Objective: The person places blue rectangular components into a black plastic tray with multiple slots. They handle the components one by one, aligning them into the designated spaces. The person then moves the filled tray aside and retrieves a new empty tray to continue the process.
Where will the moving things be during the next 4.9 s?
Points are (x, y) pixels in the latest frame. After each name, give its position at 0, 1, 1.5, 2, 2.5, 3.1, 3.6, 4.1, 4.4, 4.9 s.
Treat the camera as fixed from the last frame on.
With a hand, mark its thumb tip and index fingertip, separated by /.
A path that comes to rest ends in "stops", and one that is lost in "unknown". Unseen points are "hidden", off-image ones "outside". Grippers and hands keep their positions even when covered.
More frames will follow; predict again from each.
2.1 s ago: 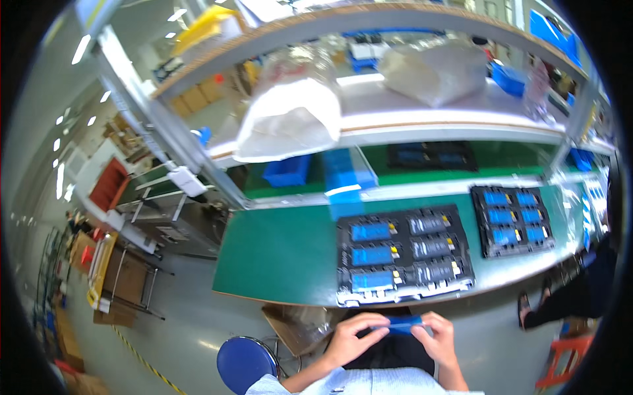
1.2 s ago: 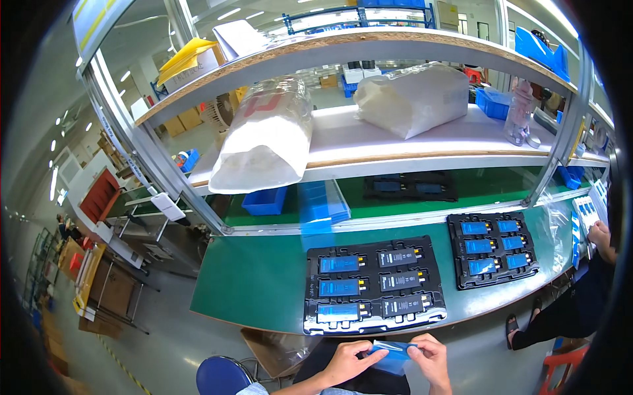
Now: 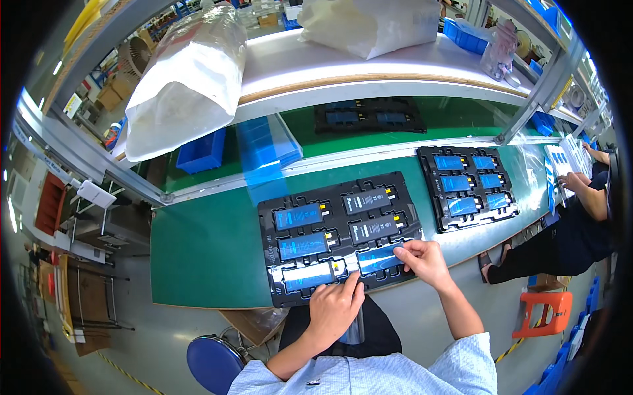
blue protective film: hidden hidden (387, 294) (386, 319) (381, 305) (376, 228) stops
clear plastic backing sheet: (351, 327) (350, 332) (376, 316) (381, 324) (379, 318) (351, 308) (352, 309) (354, 309) (355, 311) (373, 308)
left hand: (360, 288)/(357, 277) (361, 293)/(364, 275) (368, 318)/(365, 285) (366, 320)/(368, 314) (362, 305)/(347, 314) (353, 259)/(348, 247) unknown
right hand: (396, 251)/(397, 254) (396, 254)/(406, 254) (396, 314)/(394, 312) (396, 323)/(398, 310) (404, 300)/(404, 297) (393, 221)/(393, 226) (391, 222)/(392, 228) (389, 223)/(391, 227) (387, 225)/(390, 225) (401, 273)/(403, 271)

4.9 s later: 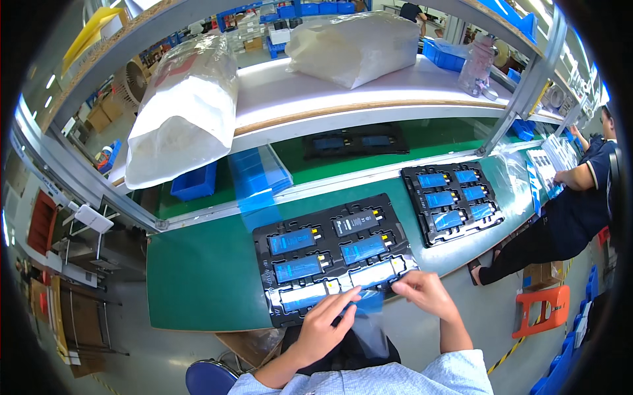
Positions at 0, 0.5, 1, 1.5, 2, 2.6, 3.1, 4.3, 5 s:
blue protective film: (369, 299) (363, 328) (363, 361) (363, 352) (353, 337) (409, 242) (359, 228) stops
clear plastic backing sheet: (369, 322) (362, 334) (361, 365) (360, 364) (358, 349) (323, 310) (311, 302) (310, 301) (316, 298)
left hand: (355, 309)/(357, 288) (362, 329)/(359, 308) (369, 358)/(376, 346) (365, 354)/(361, 351) (340, 319)/(358, 322) (281, 277)/(275, 271) (330, 252)/(331, 235) (333, 255)/(336, 235) (335, 256)/(341, 236)
right hand: (394, 288)/(396, 286) (380, 328)/(377, 328) (377, 356)/(375, 355) (376, 354)/(368, 346) (373, 331)/(368, 328) (428, 239)/(424, 239) (373, 216)/(375, 222) (372, 220)/(374, 223) (375, 223)/(383, 215)

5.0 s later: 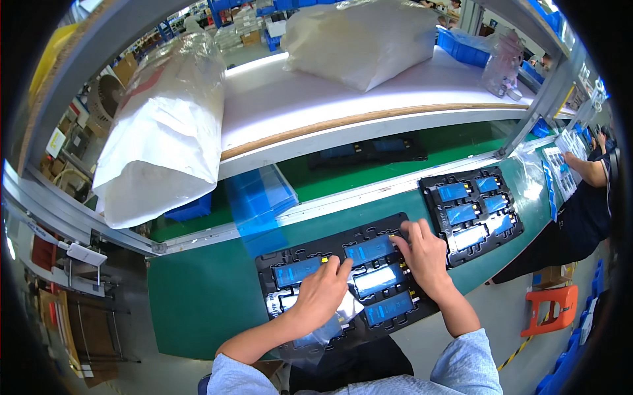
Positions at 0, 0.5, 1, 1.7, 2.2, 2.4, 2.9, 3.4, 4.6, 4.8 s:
black plastic battery tray: (344, 284) (344, 284) (344, 284) (347, 285) (344, 280) (343, 279) (346, 279) (369, 284) (344, 285) (342, 284)
clear plastic backing sheet: (326, 331) (371, 391) (272, 345) hidden hidden hidden hidden hidden hidden hidden
left hand: (347, 284)/(353, 262) (366, 370)/(369, 357) (276, 354)/(276, 352) (285, 373)/(289, 369) (289, 323)/(265, 307) (286, 324)/(264, 306) (281, 325)/(262, 297) (305, 333)/(286, 305) (280, 328)/(262, 307) (281, 326)/(262, 306)
right hand: (391, 246)/(399, 238) (374, 381)/(365, 379) (438, 299)/(433, 305) (425, 267)/(436, 276) (418, 268)/(428, 276) (420, 267)/(433, 275) (428, 265)/(433, 276) (453, 274)/(455, 285) (423, 270)/(428, 282) (424, 269)/(430, 279)

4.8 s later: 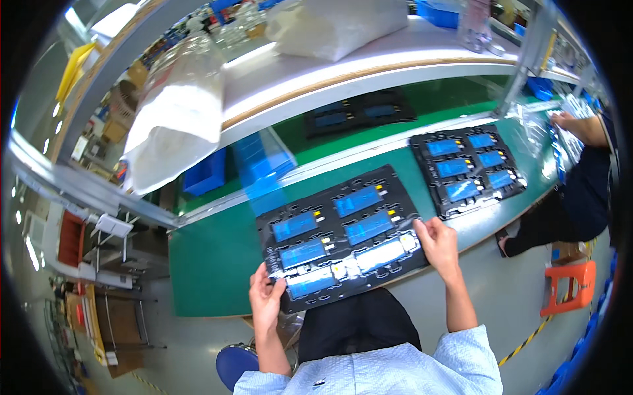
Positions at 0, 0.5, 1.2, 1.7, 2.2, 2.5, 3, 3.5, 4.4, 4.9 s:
blue protective film: (369, 227) (369, 227) (369, 227) (369, 227) (369, 227) (369, 227) (363, 227) (357, 227) (367, 228) (378, 251)
black phone battery: (370, 227) (370, 227) (370, 227) (370, 227) (370, 227) (370, 227) (364, 227) (358, 227) (368, 227) (378, 251)
left hand: (285, 281)/(268, 263) (288, 279)/(270, 260) (292, 272)/(282, 253) (351, 245)/(352, 226) (367, 245)/(368, 221) (362, 244)/(363, 222) (360, 233)/(361, 221) (342, 244)/(348, 234) (357, 245)/(347, 221) (358, 259)/(356, 242)
right hand: (418, 222)/(427, 234) (420, 221)/(430, 232) (415, 227)/(429, 234) (414, 228)/(428, 240) (411, 231)/(424, 240) (408, 230)/(421, 240) (379, 227)/(380, 219) (379, 231)/(380, 226) (390, 236)/(387, 226) (397, 259)/(402, 227)

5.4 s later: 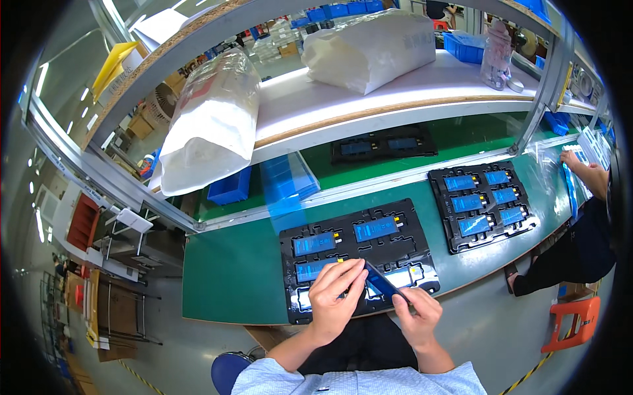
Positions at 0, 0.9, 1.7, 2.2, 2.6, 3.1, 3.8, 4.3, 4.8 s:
blue protective film: (382, 283) (381, 283) (389, 251) (389, 252) (391, 252) (419, 268) (397, 284) (389, 255) (387, 257)
black phone battery: (382, 283) (381, 282) (389, 252) (389, 254) (389, 253) (384, 256) stops
left hand: (363, 275)/(363, 261) (364, 275)/(361, 270) (372, 246)/(374, 249) (376, 248)/(378, 248) (379, 266)/(380, 248) (375, 261)/(380, 244) (380, 286)/(381, 281) (356, 276)/(357, 267) (358, 276)/(357, 266)
right hand: (394, 297)/(400, 291) (395, 293)/(401, 289) (397, 248)/(404, 240) (393, 248)/(389, 242) (400, 246)/(399, 243) (428, 265)/(425, 262) (412, 281)/(408, 280) (405, 249)/(405, 256) (401, 249)/(403, 256)

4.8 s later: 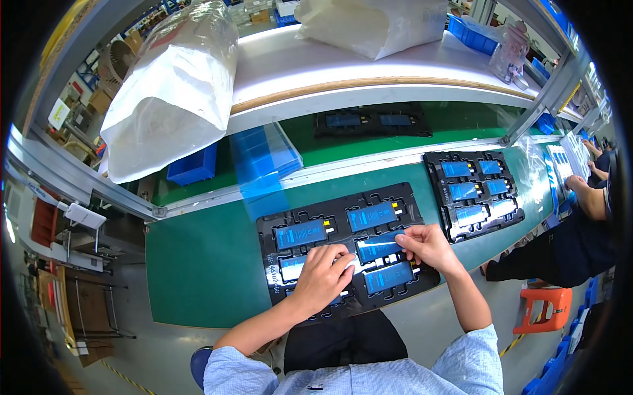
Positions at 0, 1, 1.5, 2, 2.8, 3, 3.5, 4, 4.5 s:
blue protective film: (380, 246) (379, 246) (377, 247) (375, 247) (388, 243) (390, 235) (378, 245) stops
right hand: (398, 239)/(398, 245) (396, 239)/(398, 245) (394, 241)/(397, 243) (393, 244)/(396, 242) (398, 232)/(399, 240) (411, 225)/(409, 234) (394, 239)/(395, 243) stops

